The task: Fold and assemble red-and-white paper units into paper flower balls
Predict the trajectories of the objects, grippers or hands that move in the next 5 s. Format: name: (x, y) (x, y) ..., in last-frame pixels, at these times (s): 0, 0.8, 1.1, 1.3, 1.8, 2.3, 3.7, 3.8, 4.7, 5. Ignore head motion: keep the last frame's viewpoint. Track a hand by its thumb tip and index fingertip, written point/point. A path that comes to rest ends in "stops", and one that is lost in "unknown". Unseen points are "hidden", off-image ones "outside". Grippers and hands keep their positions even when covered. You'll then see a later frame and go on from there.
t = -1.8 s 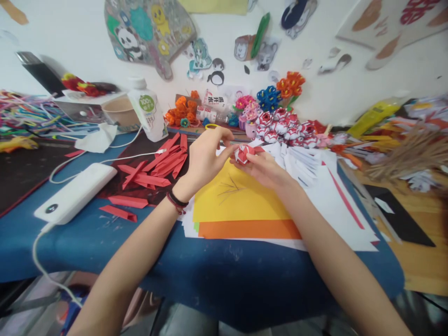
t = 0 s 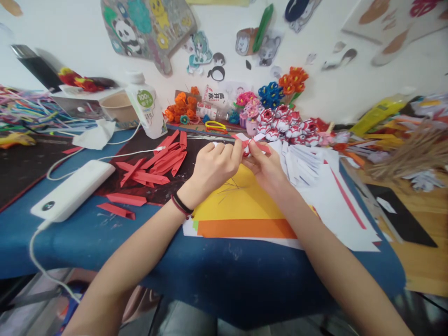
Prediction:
red-and-white paper flower ball: (249, 149) (237, 145) (241, 151) (244, 161) (245, 167) (250, 159) (247, 143) (245, 145) (246, 161) (246, 168)
left hand: (244, 149)/(241, 145) (224, 138)/(223, 142) (228, 143)/(227, 145) (235, 150)/(232, 152) (240, 156)/(232, 161) (239, 155)/(235, 161) (248, 147)/(240, 138) (247, 148)/(237, 137) (242, 154)/(239, 153) (246, 155)/(242, 158)
right hand: (249, 141)/(256, 148) (259, 135)/(243, 141) (251, 144)/(245, 138) (244, 159)/(240, 161) (244, 166)/(241, 170) (247, 155)/(245, 159) (250, 146)/(250, 131) (247, 147)/(246, 137) (258, 155)/(244, 145) (255, 149)/(249, 155)

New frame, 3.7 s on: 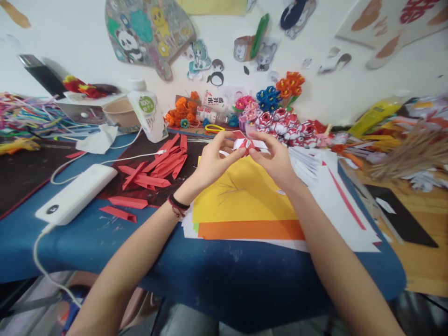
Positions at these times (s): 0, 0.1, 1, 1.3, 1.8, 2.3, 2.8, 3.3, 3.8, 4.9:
red-and-white paper flower ball: (245, 146) (243, 148) (244, 164) (245, 170) (246, 179) (245, 177) (241, 177) (244, 176) (244, 164) (243, 158)
left hand: (246, 150)/(239, 141) (245, 151)/(236, 141) (241, 156)/(238, 156) (245, 157)/(241, 160) (250, 164)/(242, 170) (247, 164)/(240, 169) (247, 161)/(243, 166) (251, 164)/(246, 164) (244, 153)/(236, 157) (245, 161)/(240, 160)
right hand: (248, 149)/(248, 134) (245, 150)/(244, 141) (255, 157)/(243, 148) (253, 152)/(247, 157) (248, 161)/(246, 167) (245, 161)/(248, 165) (247, 164)/(245, 165) (247, 162)/(249, 160) (251, 152)/(249, 140) (241, 156)/(242, 155)

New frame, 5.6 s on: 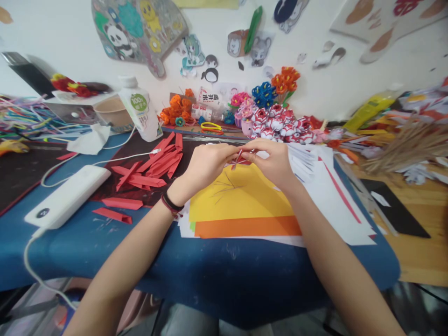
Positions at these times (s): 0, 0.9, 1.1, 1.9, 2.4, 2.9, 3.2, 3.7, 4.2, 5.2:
left hand: (236, 156)/(239, 156) (231, 157)/(233, 158) (233, 155)/(231, 159) (235, 164)/(237, 168) (233, 165)/(235, 168) (232, 162)/(234, 168) (229, 151)/(229, 157) (231, 150)/(229, 154) (229, 151)/(229, 158) (242, 152)/(230, 155)
right hand: (243, 152)/(238, 152) (238, 156)/(236, 153) (239, 154)/(238, 154) (242, 162)/(242, 169) (242, 163)/(243, 167) (242, 164)/(241, 165) (236, 156)/(239, 158) (236, 154)/(240, 157) (234, 164)/(240, 163) (239, 156)/(244, 158)

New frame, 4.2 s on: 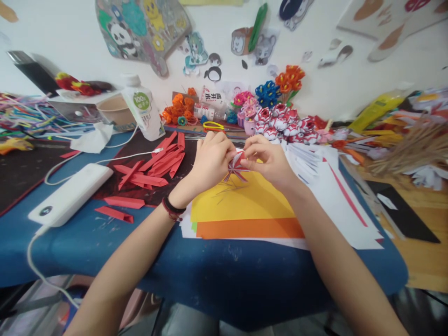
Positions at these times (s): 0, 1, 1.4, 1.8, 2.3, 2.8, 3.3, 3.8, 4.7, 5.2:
red-and-white paper flower ball: (237, 161) (242, 156) (240, 154) (240, 153) (242, 150) (243, 151) (244, 150) (244, 153) (246, 151) (241, 148)
left hand: (232, 151)/(231, 158) (246, 152)/(233, 155) (236, 152)/(232, 157) (237, 153)/(233, 158) (238, 152)/(236, 157) (243, 159)/(238, 164) (243, 159)/(241, 160) (250, 163)/(242, 162) (248, 163)/(244, 164) (239, 156)/(239, 160)
right hand: (237, 164)/(243, 163) (242, 156)/(248, 158) (242, 149)/(245, 152) (244, 146)/(244, 151) (248, 143)/(248, 148) (258, 135)/(261, 144) (249, 151)/(255, 151) (248, 151)/(255, 153) (252, 155)/(259, 154) (248, 150)/(250, 141)

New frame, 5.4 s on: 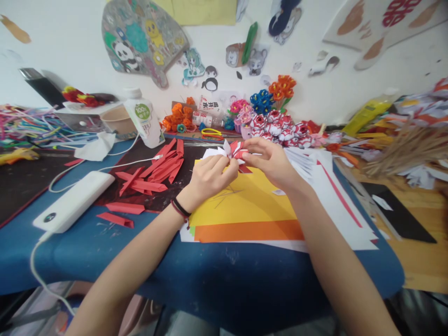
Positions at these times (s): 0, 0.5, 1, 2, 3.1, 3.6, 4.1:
right hand: (239, 157)/(241, 149) (243, 151)/(250, 145) (238, 158)/(245, 157) (242, 160)/(244, 165) (239, 155)/(243, 161) (242, 155)/(249, 159) (257, 142)/(250, 135)

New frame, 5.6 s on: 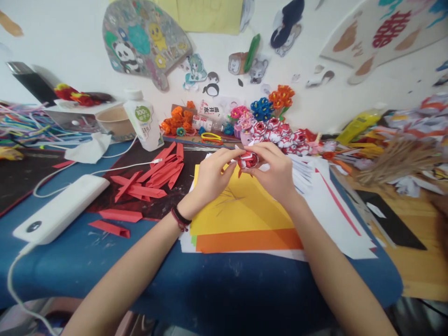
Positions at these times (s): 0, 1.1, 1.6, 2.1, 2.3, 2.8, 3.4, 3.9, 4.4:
red-and-white paper flower ball: (248, 160) (250, 159) (253, 157) (240, 163) (237, 166) stops
left hand: (233, 164)/(244, 153) (236, 169)/(247, 153) (238, 169)/(240, 159) (236, 164)/(233, 166) (234, 168)/(232, 171) stops
right hand: (244, 166)/(242, 151) (241, 163)/(245, 149) (247, 160)/(252, 147) (246, 159)/(250, 157) (240, 166)/(241, 164) (240, 168)/(241, 166) stops

